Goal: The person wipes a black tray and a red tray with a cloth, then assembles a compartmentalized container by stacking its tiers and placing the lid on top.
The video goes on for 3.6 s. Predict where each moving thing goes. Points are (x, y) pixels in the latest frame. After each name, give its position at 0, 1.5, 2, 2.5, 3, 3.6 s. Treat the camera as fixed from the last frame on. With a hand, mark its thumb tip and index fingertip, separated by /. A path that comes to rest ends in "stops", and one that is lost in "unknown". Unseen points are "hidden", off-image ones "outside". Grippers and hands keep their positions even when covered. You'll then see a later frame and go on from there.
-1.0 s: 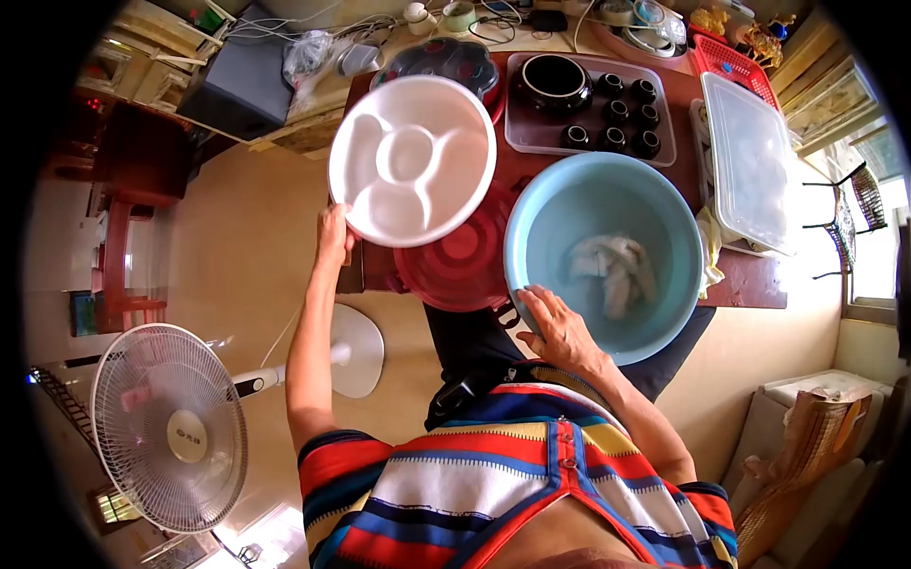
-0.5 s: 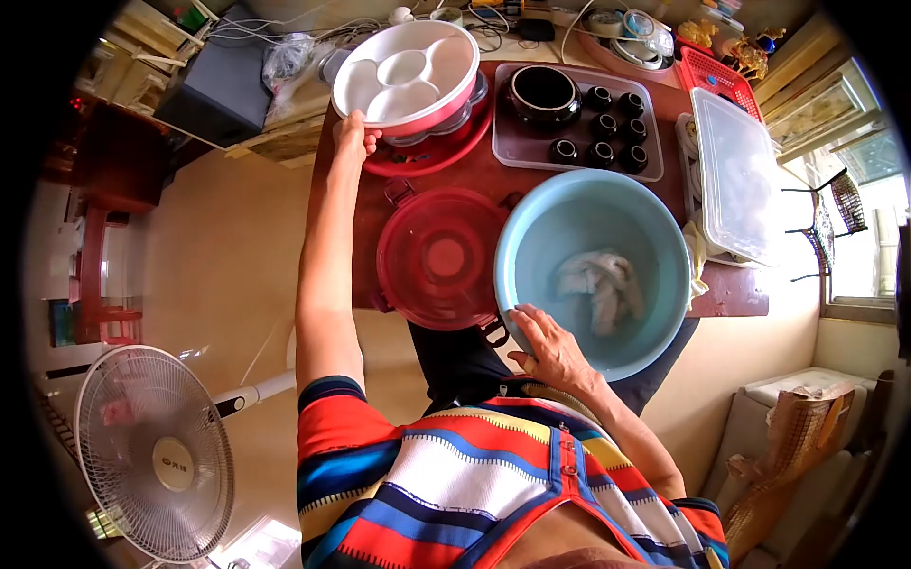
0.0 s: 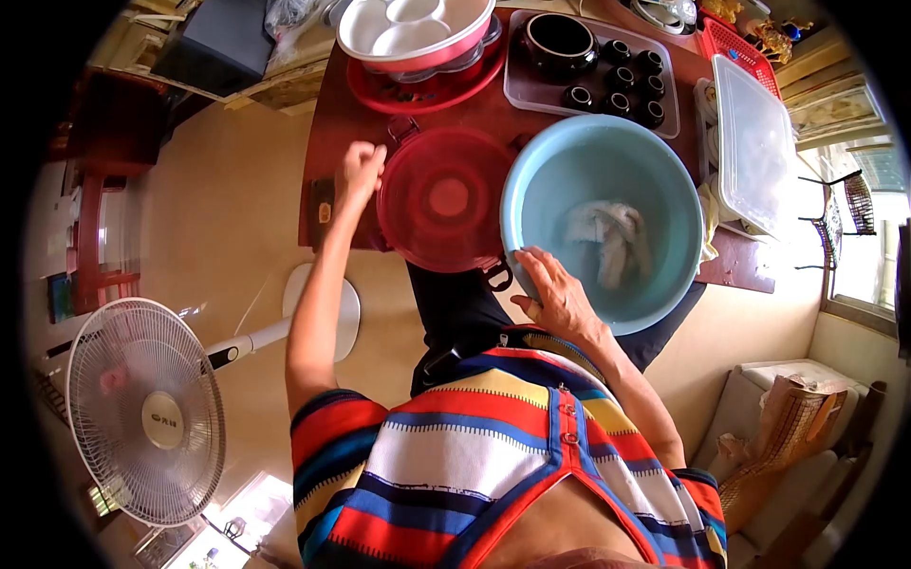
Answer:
round red translucent lid: (447, 198) (280, 138) outside outside (438, 2) (434, 11)
left hand: (381, 144)/(370, 149) (250, 134)/(223, 112) outside (448, 13)/(481, 3) (483, 30)/(501, 4) (583, 255)/(590, 249)
right hand: (520, 298)/(522, 255) (522, 302)/(523, 258) (521, 302)/(522, 254) (522, 300)/(523, 255) (523, 300)/(530, 256) (613, 244)/(609, 231)

